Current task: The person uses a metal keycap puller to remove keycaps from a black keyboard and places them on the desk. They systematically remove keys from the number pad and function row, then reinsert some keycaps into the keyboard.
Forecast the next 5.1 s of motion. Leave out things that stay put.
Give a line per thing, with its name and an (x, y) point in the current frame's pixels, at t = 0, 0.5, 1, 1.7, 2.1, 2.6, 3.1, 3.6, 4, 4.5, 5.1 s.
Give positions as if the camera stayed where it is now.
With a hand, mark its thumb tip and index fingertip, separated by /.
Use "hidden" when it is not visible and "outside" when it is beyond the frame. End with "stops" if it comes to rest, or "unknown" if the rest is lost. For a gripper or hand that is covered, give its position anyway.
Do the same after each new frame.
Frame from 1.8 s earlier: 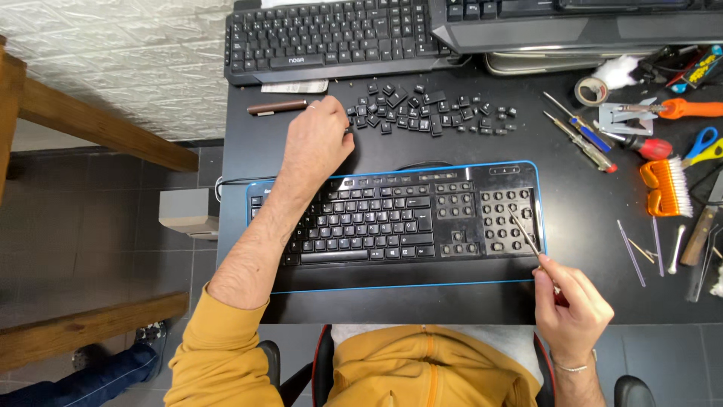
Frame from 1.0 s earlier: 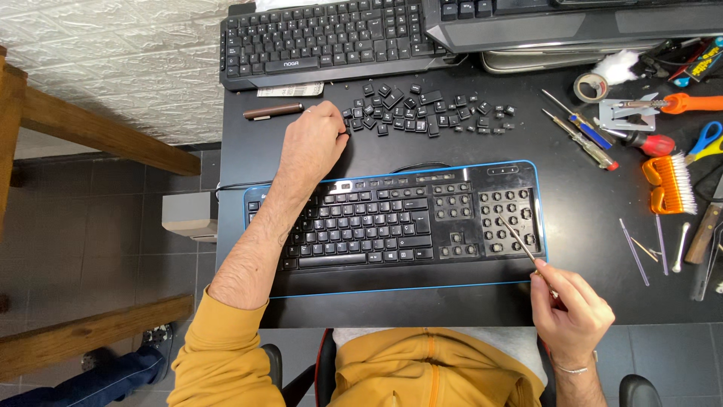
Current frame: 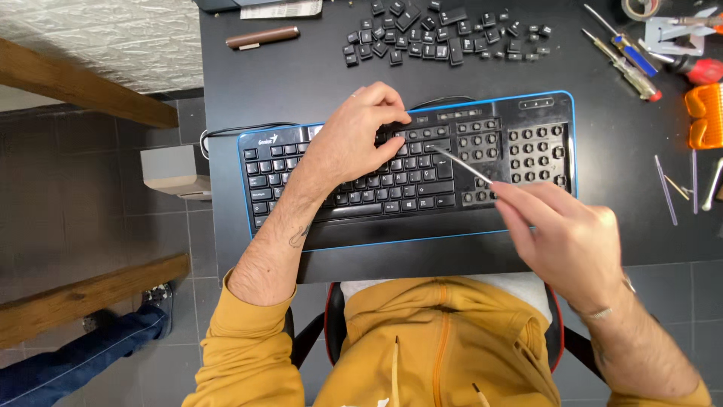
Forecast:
red-handled screwdriver: (493, 184) (449, 163) (441, 157) (436, 173) (440, 183) (579, 183) (577, 189) (577, 189) (576, 196) (575, 193) (577, 202)
small black keycap: hidden hidden hidden (397, 134) (400, 133) (386, 112) (377, 73) (370, 65) stops
left hand: (401, 140)/(410, 125) (401, 145)/(404, 135) (401, 143)/(403, 130) (402, 142)/(405, 129) (399, 144)/(403, 127) (386, 119)/(389, 111) (372, 80)/(377, 73) (371, 74)/(370, 66) (364, 73)/(365, 64) (360, 95)/(376, 79) (435, 167)/(451, 130)
right hand: (506, 197)/(498, 184) (474, 176)/(459, 170) (480, 172)/(478, 183) (471, 207)/(444, 178) (455, 208)/(446, 185) (581, 200)/(581, 184) (582, 202)/(581, 188) (580, 202)/(579, 191) (578, 205)/(578, 194) (578, 204)/(579, 193) (574, 205)/(596, 197)

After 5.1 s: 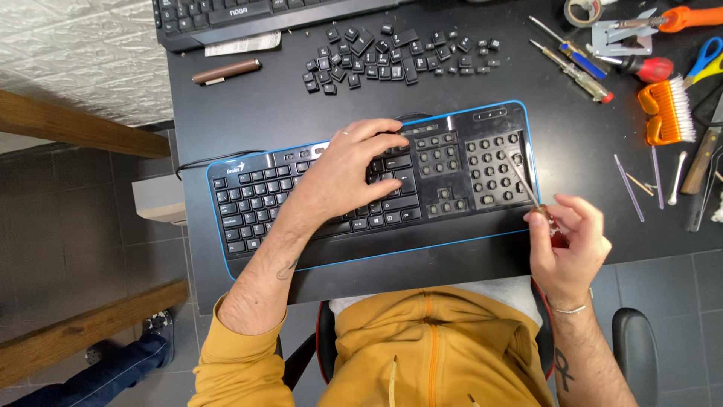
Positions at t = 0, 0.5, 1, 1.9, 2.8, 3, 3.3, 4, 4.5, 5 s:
red-handled screwdriver: (539, 207) (491, 208) (454, 195) (445, 203) (436, 195) (443, 196) (483, 193) (561, 202) (556, 201) (557, 199)
wide black backspace keycap: (396, 162) (396, 162) (396, 162) (401, 159) (400, 160) (400, 159) (391, 152) (284, 88) (291, 73) (294, 69)
left hand: (395, 184)/(407, 148) (408, 182)/(408, 147) (408, 179)/(403, 154) (399, 169)/(401, 156) (396, 170)/(397, 156) (396, 173)/(395, 156) (388, 167)/(386, 151) (287, 94)/(276, 86) (285, 81)/(279, 72) (267, 72)/(276, 34)
right hand: (536, 210)/(556, 201) (494, 212)/(502, 210) (462, 205)/(464, 197) (454, 219)/(451, 209) (448, 211)/(442, 202) (455, 210)/(449, 199) (490, 212)/(485, 202) (562, 205)/(565, 199) stops

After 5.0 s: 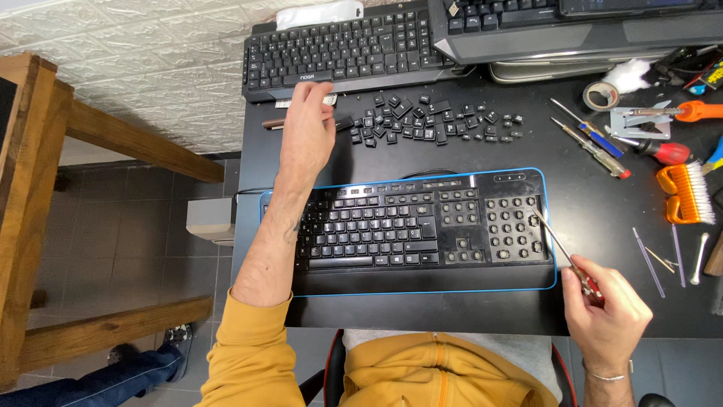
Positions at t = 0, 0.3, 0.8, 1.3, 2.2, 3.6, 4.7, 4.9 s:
red-handled screwdriver: (571, 261) (569, 262) (541, 261) (410, 230) (400, 232) (527, 258) (510, 262) (528, 258)
black keyboard with blue trim: (406, 235) (406, 235) (406, 235) (406, 235) (406, 235) (406, 235) (408, 236) (422, 238)
small black keycap: hidden hidden hidden hidden (370, 197) (344, 141) (340, 132) (340, 132)
left hand: (321, 124)/(333, 96) (378, 169)/(387, 158) (351, 196)/(379, 186) (370, 212)/(379, 200) (374, 202)/(377, 196) (341, 145)/(342, 143) (283, 205)/(285, 186) (293, 207)/(298, 189)
right hand: (570, 267)/(574, 262) (570, 269)/(573, 265) (538, 260)/(548, 248) (425, 247)/(415, 233) (419, 261)/(405, 235) (534, 270)/(531, 260) (514, 273)/(512, 262) (528, 268)/(530, 259)

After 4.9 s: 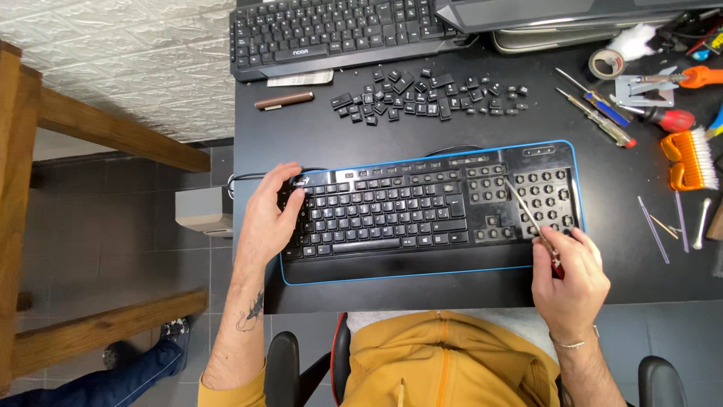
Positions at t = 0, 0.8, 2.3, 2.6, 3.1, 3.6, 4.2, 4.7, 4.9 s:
red-handled screwdriver: (540, 232) (441, 205) (425, 212) (425, 216) (505, 229) (505, 232) (498, 234) (434, 214) (424, 208)
small black keycap: hidden hidden (387, 177) (389, 177) (339, 132) (331, 112) stops
left hand: (297, 190)/(301, 172) (384, 186)/(401, 172) (391, 184)/(395, 175) (388, 186)/(394, 173) (345, 142)/(346, 131) (329, 120)/(332, 115) (375, 161)/(380, 156) (380, 190)/(385, 178) (380, 189)/(386, 176)
right hand: (540, 241)/(542, 233) (460, 223)/(447, 208) (447, 239)/(430, 218) (437, 238)/(427, 222) (505, 245)/(500, 235) (511, 246)/(507, 238) (505, 245)/(502, 236) (452, 228)/(439, 218) (441, 223)/(430, 215)

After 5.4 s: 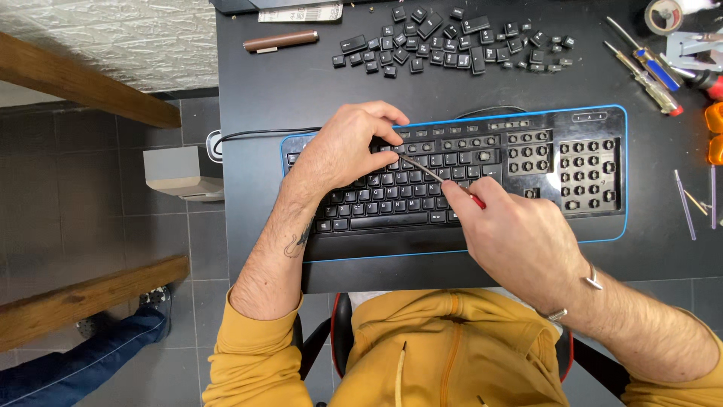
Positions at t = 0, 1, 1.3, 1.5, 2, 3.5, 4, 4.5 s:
red-handled screwdriver: (443, 182) (439, 189) (473, 201) (532, 198) (527, 215) (524, 218) (465, 205) (435, 183)
small black keycap: (396, 149) (398, 147) (394, 142) (341, 98) (342, 76) (343, 68) stops
left hand: (393, 155)/(401, 147) (393, 160)/(401, 145) (390, 156)/(394, 140) (345, 110)/(351, 99) (332, 83)/(335, 85) (408, 127)/(411, 127) (406, 173)/(422, 146) (385, 169)/(392, 152)
right hand: (486, 211)/(453, 186) (458, 216)/(446, 197) (486, 220)/(474, 204) (535, 216)/(529, 204) (536, 230)/(533, 217) (536, 233)/(531, 221) (483, 217)/(471, 210) (454, 199)/(442, 189)

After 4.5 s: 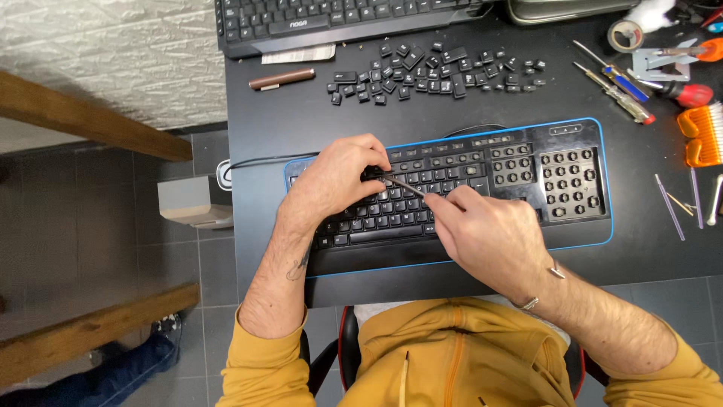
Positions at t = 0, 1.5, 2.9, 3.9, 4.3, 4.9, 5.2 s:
red-handled screwdriver: (424, 196) (414, 203) (625, 218) (617, 219) (617, 216) (611, 215) (611, 215)
small black keycap: (382, 177) (380, 167) (345, 111) (351, 101) stops
left hand: (379, 186)/(386, 171) (375, 179)/(394, 151) (331, 121)/(348, 96) (333, 111)/(350, 94) (345, 118)/(357, 88) (368, 151)/(374, 140) (365, 149)/(369, 140)
right hand: (442, 210)/(431, 201) (436, 233)/(418, 210) (615, 226)/(634, 210) (613, 226)/(623, 213) (613, 224)/(620, 213) (603, 222)/(599, 215) (602, 223)/(598, 216)

